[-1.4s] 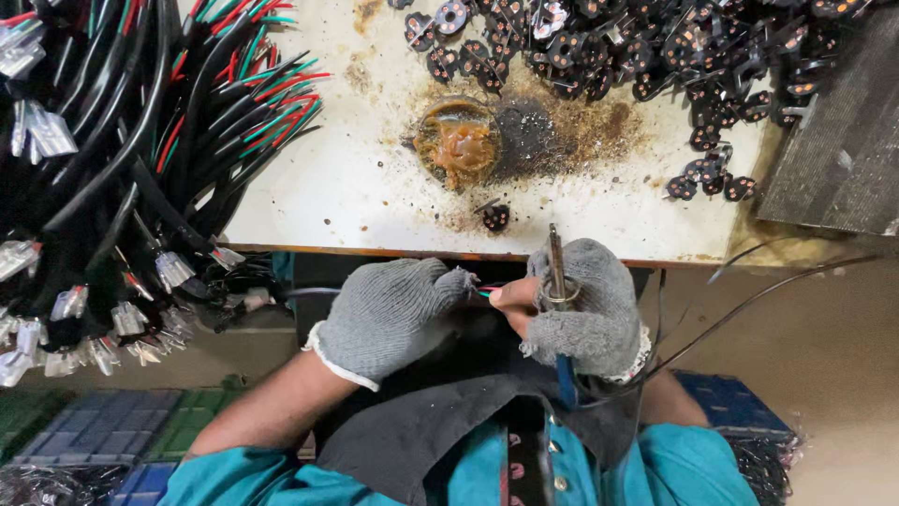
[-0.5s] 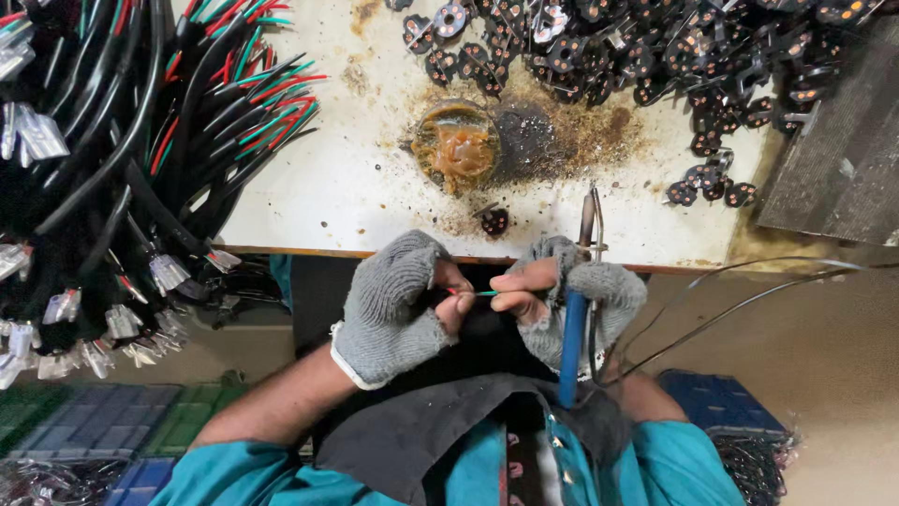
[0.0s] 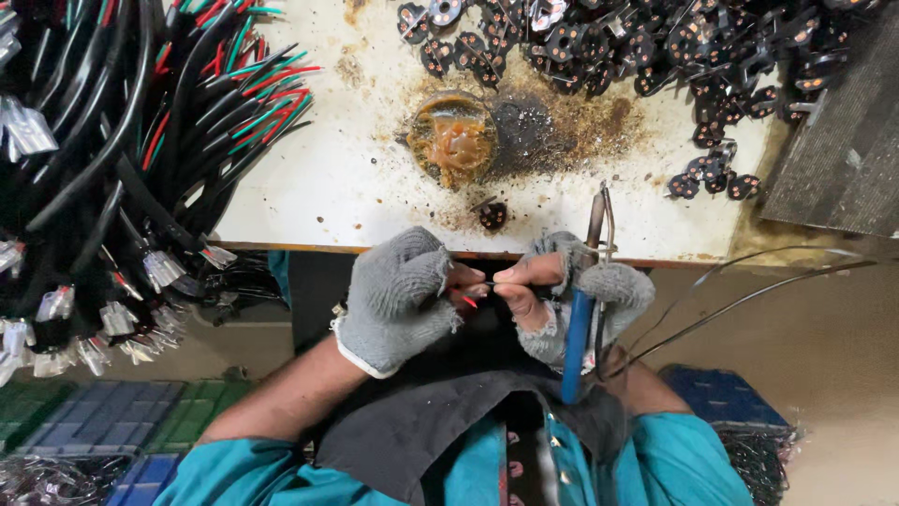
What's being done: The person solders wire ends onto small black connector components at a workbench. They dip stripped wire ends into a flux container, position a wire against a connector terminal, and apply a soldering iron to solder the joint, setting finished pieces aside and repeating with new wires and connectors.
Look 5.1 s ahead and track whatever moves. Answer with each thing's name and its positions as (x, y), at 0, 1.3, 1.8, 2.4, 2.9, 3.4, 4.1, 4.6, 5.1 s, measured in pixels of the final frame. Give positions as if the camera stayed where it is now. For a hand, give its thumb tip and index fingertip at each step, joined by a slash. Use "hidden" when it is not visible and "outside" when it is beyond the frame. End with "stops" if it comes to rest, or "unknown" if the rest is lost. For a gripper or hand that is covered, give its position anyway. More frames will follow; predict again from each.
blue-handled soldering iron: (583, 298) (570, 300) (559, 307) (543, 307) (563, 306) (539, 305) (547, 305) (558, 306) (582, 237)
black cable with red and green wires: (468, 292) (448, 252) (461, 254) (462, 243) (462, 247) (464, 242) (462, 244) stops
left hand: (475, 299)/(468, 281) (472, 245)/(455, 238) (477, 234)/(457, 238) (473, 229)/(456, 222) (477, 230)/(456, 231) (477, 222)/(460, 219) (476, 224)/(458, 220) (476, 241)/(457, 232) (475, 236)/(456, 230)
right hand: (506, 283)/(510, 278) (525, 315)/(541, 262) (521, 294)/(520, 270) (524, 288)/(526, 283) (527, 291)/(521, 267) (522, 290)/(521, 284) (523, 298)/(514, 273) (530, 288)/(528, 268) (530, 234)/(550, 210)

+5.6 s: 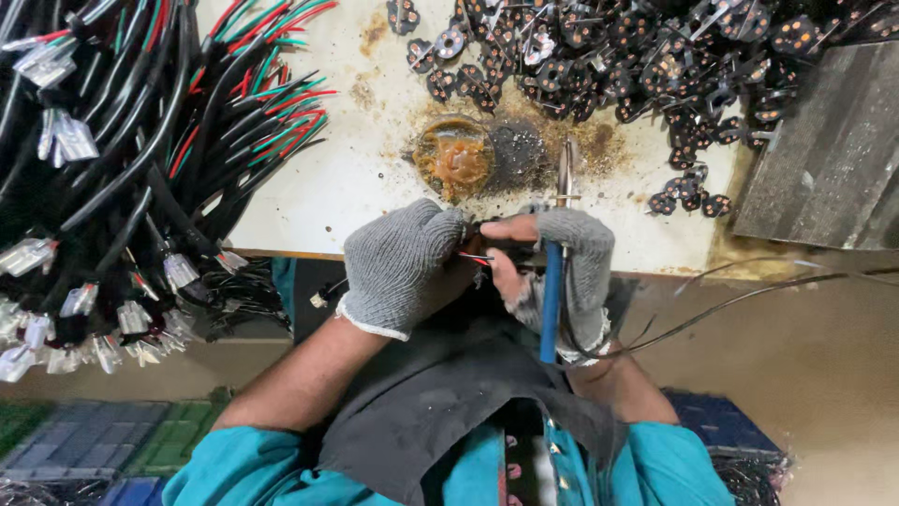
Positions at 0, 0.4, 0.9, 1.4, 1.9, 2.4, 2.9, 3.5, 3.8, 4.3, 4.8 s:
blue-handled soldering iron: (555, 253) (552, 321) (587, 317) (567, 304) (573, 304) (588, 312) (596, 245) (573, 245) (566, 249) (569, 266) (554, 299)
black cable with red and green wires: (464, 254) (459, 268) (473, 289) (473, 292) (480, 301) (472, 292) (390, 168) (387, 171) (386, 173) (373, 207) (454, 310)
small round black connector: (475, 229) (482, 232) (482, 254) (473, 233) (464, 236) (440, 230) (384, 96) (383, 93) (381, 96) (374, 132) (494, 267)
left hand: (474, 244)/(457, 240) (478, 263)/(461, 251) (464, 300)/(459, 292) (472, 299)/(476, 288) (472, 315)/(467, 294) (473, 298)/(454, 296) (422, 177)/(401, 172) (420, 177)/(398, 172) (422, 175)/(399, 175) (410, 211)/(385, 219) (458, 342)/(445, 327)
right hand: (490, 247)/(496, 228) (487, 314)/(480, 289) (532, 304)/(514, 293) (491, 293)/(505, 292) (497, 296)/(511, 295) (504, 287)/(520, 280) (526, 225)/(573, 214) (504, 236)/(564, 218) (501, 232)/(518, 229) (501, 245)/(511, 234) (489, 276)/(499, 266)

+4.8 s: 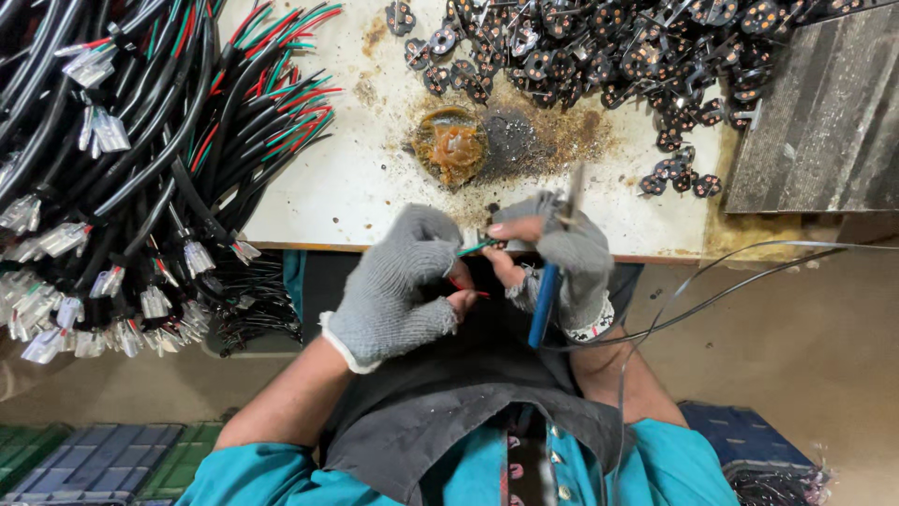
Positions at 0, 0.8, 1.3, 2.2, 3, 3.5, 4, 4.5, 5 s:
blue-handled soldering iron: (555, 261) (520, 238) (520, 242) (532, 288) (521, 301) (529, 297) (523, 299) (530, 297) (548, 262)
black cable with red and green wires: (458, 275) (447, 217) stops
small round black connector: (496, 238) (463, 207) stops
left hand: (462, 304)/(449, 290) (449, 243)/(440, 215) (451, 240)/(442, 220) (448, 221)/(436, 211) (451, 223)/(438, 211) (452, 228)/(437, 216) (453, 226)/(436, 217) (452, 224)/(437, 213) (453, 234)/(435, 216)
right hand: (491, 244)/(499, 230) (479, 228)/(485, 206) (487, 228)/(483, 210) (502, 276)/(500, 253) (498, 283)/(497, 279) (505, 287)/(495, 263) (502, 290)/(490, 266) (501, 285)/(497, 264) (501, 258)/(510, 241)

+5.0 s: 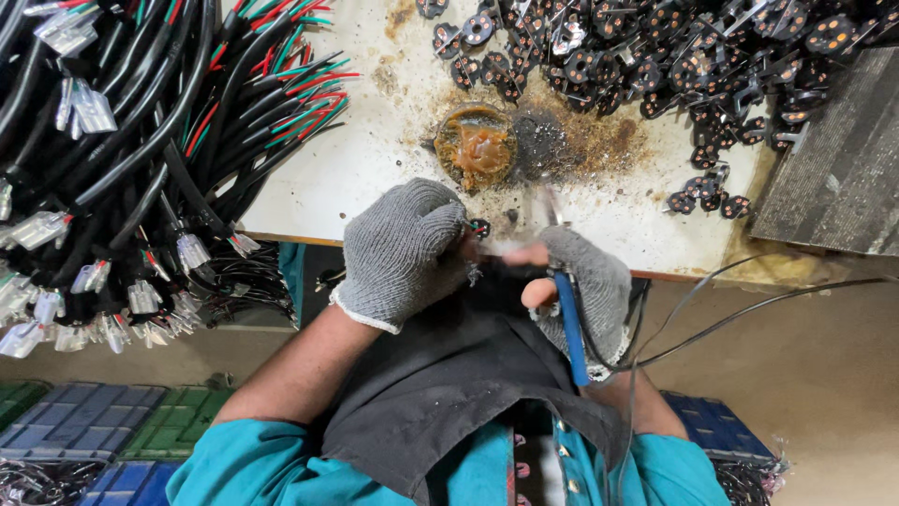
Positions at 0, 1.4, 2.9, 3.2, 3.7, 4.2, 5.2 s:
blue-handled soldering iron: (565, 287) (542, 272) (782, 267) (689, 264) (736, 140) (717, 280) (554, 286)
black cable with red and green wires: (464, 236) (479, 256) hidden hidden hidden hidden (481, 269)
small round black connector: (479, 228) (483, 249) hidden hidden hidden hidden (486, 266)
small cluster of black connectors: (708, 194) (708, 194) (710, 211) (622, 212) (610, 225) (610, 225) hidden
heap of black connectors: (674, 55) (674, 55) (674, 55) (674, 55) (703, 42) (621, 81) (621, 81)
left hand: (469, 251)/(453, 235) (470, 243)/(462, 241) (470, 292)/(457, 277) (475, 294)/(460, 275) (477, 290)/(457, 270) (476, 290)/(461, 270) (469, 297)/(475, 263)
right hand: (516, 278)/(526, 260) (501, 249)/(495, 238) (728, 228)/(780, 203) (642, 236)/(685, 202) (706, 95)/(758, 54) (673, 232)/(690, 210) (518, 276)/(504, 263)

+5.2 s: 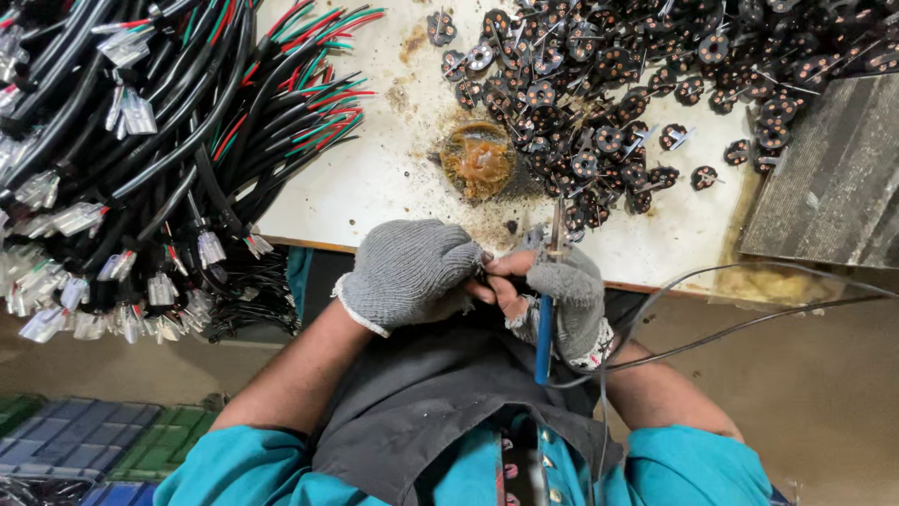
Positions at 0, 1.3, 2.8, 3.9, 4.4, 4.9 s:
blue-handled soldering iron: (548, 292) (540, 299) (529, 308) (532, 314) (536, 317) (574, 312)
black cable with red and green wires: (478, 275) (429, 238) (467, 237) hidden (475, 241) hidden
small round black connector: (482, 273) (448, 237) (475, 236) hidden hidden hidden
left hand: (465, 303)/(471, 269) (437, 253)/(450, 210) (462, 241)/(481, 220) (475, 232)/(467, 233) (465, 246)/(473, 232) (471, 251)/(474, 241)
right hand: (513, 282)/(500, 269) (499, 264)/(492, 245) (497, 309)/(528, 307) (495, 311)/(519, 307) (504, 306)/(518, 307) (542, 307)/(539, 289)

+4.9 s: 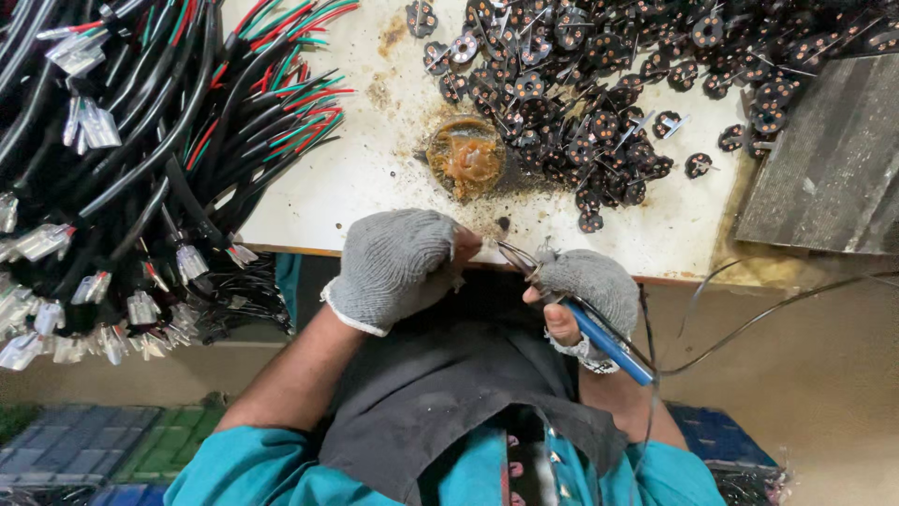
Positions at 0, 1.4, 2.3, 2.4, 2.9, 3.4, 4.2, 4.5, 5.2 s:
blue-handled soldering iron: (573, 312) (560, 308) (557, 307) (555, 308) (555, 307) (548, 305) (553, 308) (551, 308) (546, 313)
left hand: (467, 255)/(470, 245) (467, 236)/(458, 235) (475, 239)/(441, 261) (474, 239)/(442, 259) (464, 256)/(470, 238) (470, 241)/(451, 248) (469, 259)/(467, 246) (475, 244)/(453, 254) (474, 244)/(448, 254)
right hand: (540, 309)/(537, 288) (527, 301)/(533, 291) (519, 299)/(528, 284) (517, 298)/(527, 281) (517, 298)/(527, 278) (514, 298)/(527, 278) (519, 298)/(529, 276) (517, 299)/(526, 278) (512, 305)/(514, 284)

